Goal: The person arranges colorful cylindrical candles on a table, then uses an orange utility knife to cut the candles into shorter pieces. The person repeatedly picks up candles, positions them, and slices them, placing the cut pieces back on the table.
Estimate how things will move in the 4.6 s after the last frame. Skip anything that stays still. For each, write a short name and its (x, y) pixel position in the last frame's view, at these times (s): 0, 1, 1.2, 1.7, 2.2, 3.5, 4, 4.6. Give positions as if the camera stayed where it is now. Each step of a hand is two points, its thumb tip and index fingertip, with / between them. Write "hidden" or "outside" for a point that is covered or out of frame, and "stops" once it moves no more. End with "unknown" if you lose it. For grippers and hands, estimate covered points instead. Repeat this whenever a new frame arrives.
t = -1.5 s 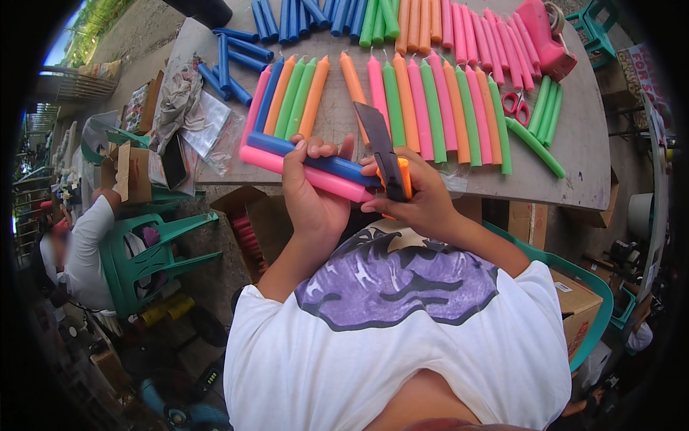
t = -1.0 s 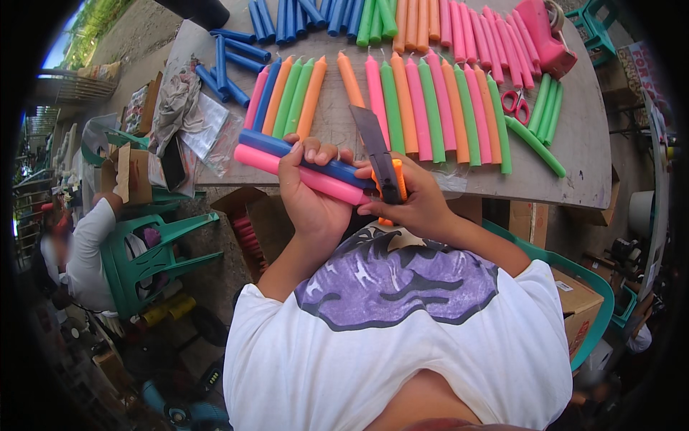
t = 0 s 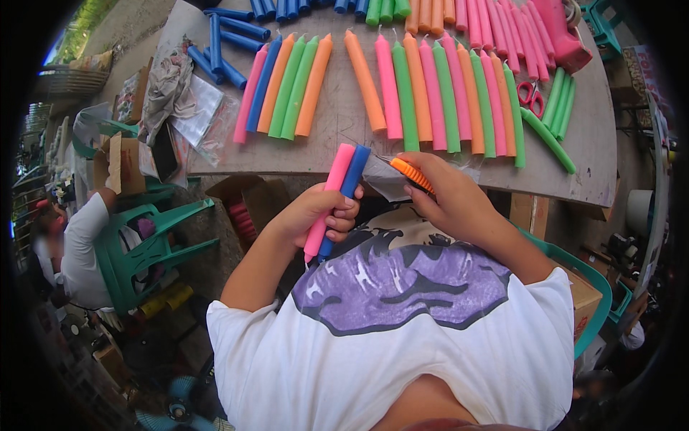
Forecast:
orange utility knife: (407, 171) (403, 177) (397, 184) (400, 183) (396, 165) (396, 198) (401, 200) (400, 203)
pink candle: (328, 200) (323, 187) (321, 185) (321, 183) (337, 193) (350, 206) stops
blue candle: (344, 198) (340, 185) (338, 182) (338, 180) (356, 176) (351, 190) stops
left hand: (349, 202)/(357, 194) (339, 166)/(345, 164) (334, 158)/(340, 157) (336, 160)/(342, 159) (351, 203)/(349, 195) (343, 221)/(340, 205) (349, 225)/(344, 205) (345, 220)/(346, 204)
right hand: (409, 188)/(404, 154) (401, 204)/(400, 162) (398, 209)/(395, 171) (402, 205)/(398, 171) (405, 190)/(405, 157) (417, 218)/(415, 191) (421, 217)/(422, 197) (413, 223)/(423, 199)

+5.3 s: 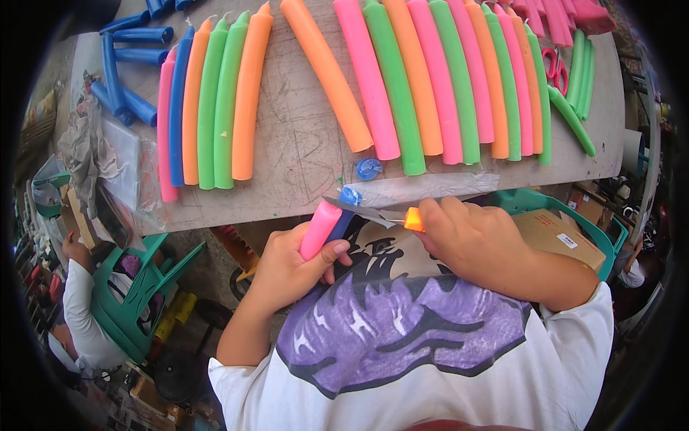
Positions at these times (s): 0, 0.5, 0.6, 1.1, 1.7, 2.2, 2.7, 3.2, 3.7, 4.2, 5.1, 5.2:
orange utility knife: (401, 218) (399, 218) (398, 217) (398, 211) (393, 205) (387, 215) (414, 198) (512, 160) (534, 160) (538, 158) (537, 167) (539, 167)
pink candle: (319, 231) (319, 228) (320, 229) (327, 231) (317, 232) (321, 235) (325, 342) (271, 203) (272, 114) (247, 112) stops
blue candle: (340, 226) (341, 224) (341, 223) (346, 221) (336, 217) (338, 224) (342, 320) (289, 153) (290, 63) (272, 62) stops
blue wax offcuts: (368, 169) (368, 169) (368, 169) (368, 169) (368, 169) (368, 169) (368, 169) (368, 169) (368, 169) (327, 170) hidden hidden
left hand: (345, 242)/(338, 244) (347, 241)/(339, 248) (347, 241)/(340, 248) (350, 242)/(345, 237) (336, 232)/(331, 213) (340, 237)/(333, 225) (341, 278)/(341, 270) (272, 163)/(301, 157) (250, 97)/(287, 66) (312, 192)/(343, 168) (373, 211)/(390, 198) (353, 188)/(356, 172)
right hand: (429, 231)/(426, 204) (428, 226)/(428, 205) (428, 225)/(429, 206) (426, 226)/(431, 210) (404, 232)/(418, 208) (418, 230)/(420, 213) (422, 226)/(434, 201) (502, 187)/(508, 162) (525, 174)/(528, 165) (530, 165)/(532, 156) (526, 175)/(529, 165) (528, 175)/(531, 165)

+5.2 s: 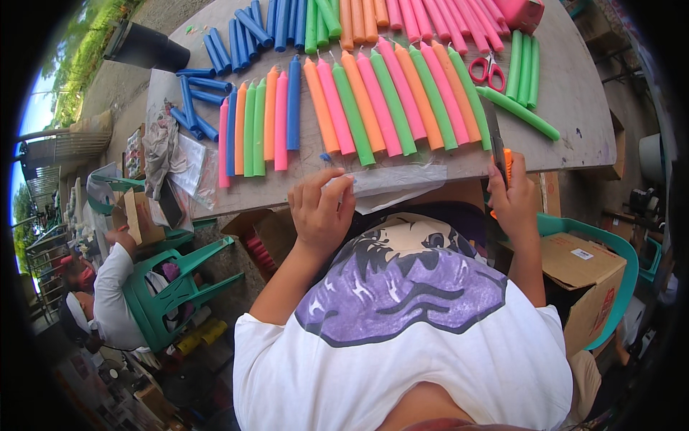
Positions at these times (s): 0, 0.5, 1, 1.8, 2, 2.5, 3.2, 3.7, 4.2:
orange utility knife: (502, 158) (502, 157) (504, 157) (535, 132) (559, 129) (578, 134) (584, 150) (582, 146) (574, 138)
blue candle: (187, 102) (187, 102) (187, 102) (187, 102) (187, 102) (187, 102) (187, 102) (223, 76) (301, 104)
left hand: (350, 188)/(348, 172) (368, 212)/(381, 201) (342, 211)/(337, 204) (353, 234)/(355, 227) (371, 207)/(377, 204) (296, 121)/(293, 105) (231, 46)/(209, 45) (230, 96)/(218, 81) (315, 133)/(301, 104)
right hand: (491, 166)/(497, 160) (491, 164)/(497, 157) (494, 163)/(499, 157) (528, 142)/(533, 133) (548, 137)/(554, 128) (571, 140)/(579, 134) (577, 155)/(584, 150) (576, 152)/(584, 147) (566, 144)/(574, 137)

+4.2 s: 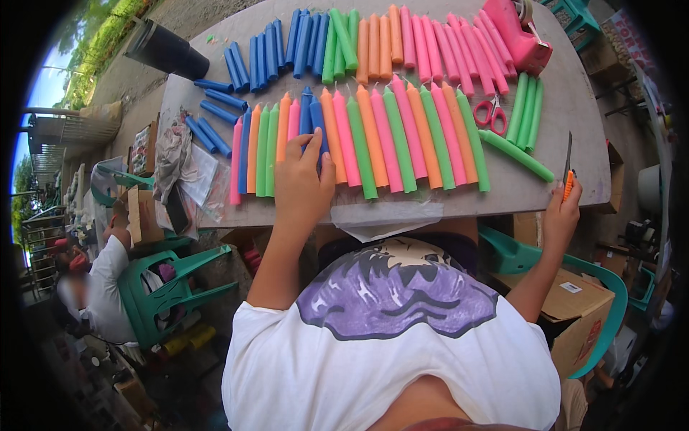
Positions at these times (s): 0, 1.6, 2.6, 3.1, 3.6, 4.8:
blue candle: (318, 131) (201, 120) (208, 123) stops
blue candle: (214, 85) (214, 85) (198, 86) (306, 116) (314, 140) (320, 160)
left hand: (327, 161)/(317, 131) (215, 130)/(209, 128) (205, 88)/(196, 86) (314, 158)/(312, 134) (323, 194)/(316, 139) (331, 214)/(330, 191)

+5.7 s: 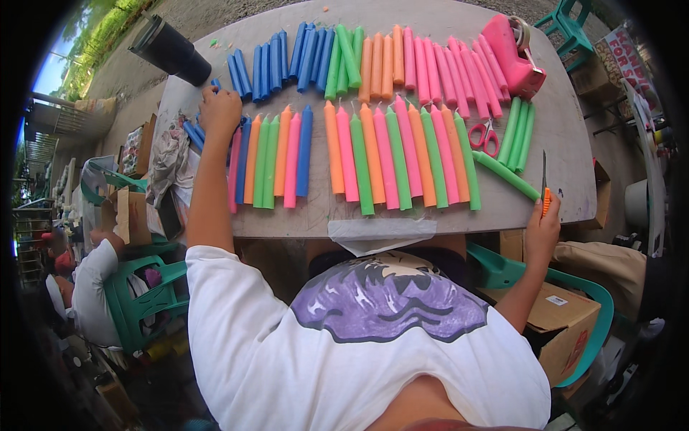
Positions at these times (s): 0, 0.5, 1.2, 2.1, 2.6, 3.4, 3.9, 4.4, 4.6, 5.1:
orange utility knife: (546, 194) (429, 171) (368, 156) (390, 151) (402, 149) (416, 154) (417, 159) (420, 164) stops
blue candle: (235, 77) (228, 75) (317, 152) (311, 148) (305, 148) stops
blue candle: hidden hidden (271, 62) (271, 62) (271, 62) (271, 62) (269, 60) (358, 134) (353, 138) (356, 149)
orange candle: (334, 148) (334, 148) (334, 148) (334, 148) (330, 138) (320, 138) (318, 144) stops
pink candle: (348, 154) (348, 154) (348, 154) (348, 154) (342, 138) (331, 142) stops
green candle: (362, 164) (362, 164) (362, 164) (362, 164) (361, 164) (342, 159) (341, 141) stops
left hand: (231, 92)/(224, 96) (231, 83)/(226, 97) (338, 199)/(319, 162) (329, 205)/(329, 170) (375, 230)/(375, 169) (347, 213)/(348, 166) (274, 75)/(258, 61) (357, 189)/(348, 148) (364, 191)/(354, 152) (368, 203)/(360, 156)
right hand: (541, 200)/(548, 192) (439, 188)/(446, 160) (378, 176)/(385, 151) unknown

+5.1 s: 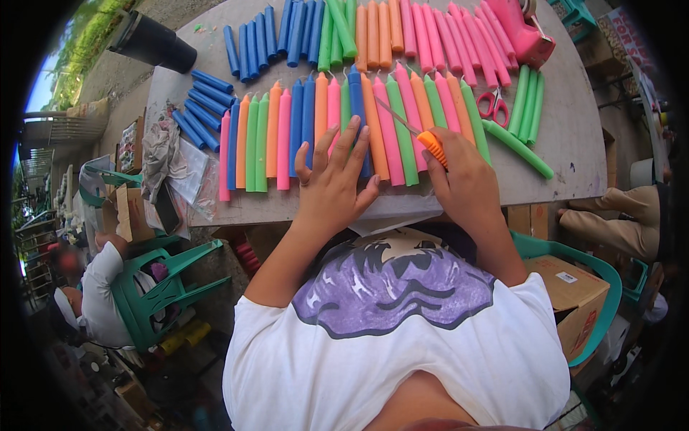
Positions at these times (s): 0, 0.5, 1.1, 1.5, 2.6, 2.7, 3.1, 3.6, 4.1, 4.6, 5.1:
orange utility knife: (426, 140) (421, 142) (420, 142) (421, 143) (390, 123) (398, 121) (424, 135) (408, 138) (413, 140) (404, 156) (400, 156)
blue candle: (296, 34) (296, 34) (296, 34) (296, 34) (296, 34) (296, 34) (301, 45) (369, 121) (376, 122) stops
orange candle: (375, 127) (375, 127) (375, 127) (372, 119) (368, 125) (363, 107) stops
left hand: (373, 177)/(362, 129) (375, 181)/(362, 132) (373, 181)/(372, 137) (378, 179)/(382, 141) (364, 157)/(356, 127) (328, 106)/(315, 83) (295, 73)/(283, 57) (379, 178)/(377, 149) (388, 187)/(383, 154) (388, 183)/(376, 140) (387, 182)/(380, 140)
right hand: (429, 156)/(435, 133) (424, 157)/(430, 134) (423, 158)/(430, 134) (423, 159)/(431, 133) (399, 142)/(400, 111) (404, 140)/(407, 109) (424, 152)/(432, 123) (414, 156)/(419, 125) (415, 156)/(423, 129) (417, 173)/(417, 145) (412, 173)/(410, 145)

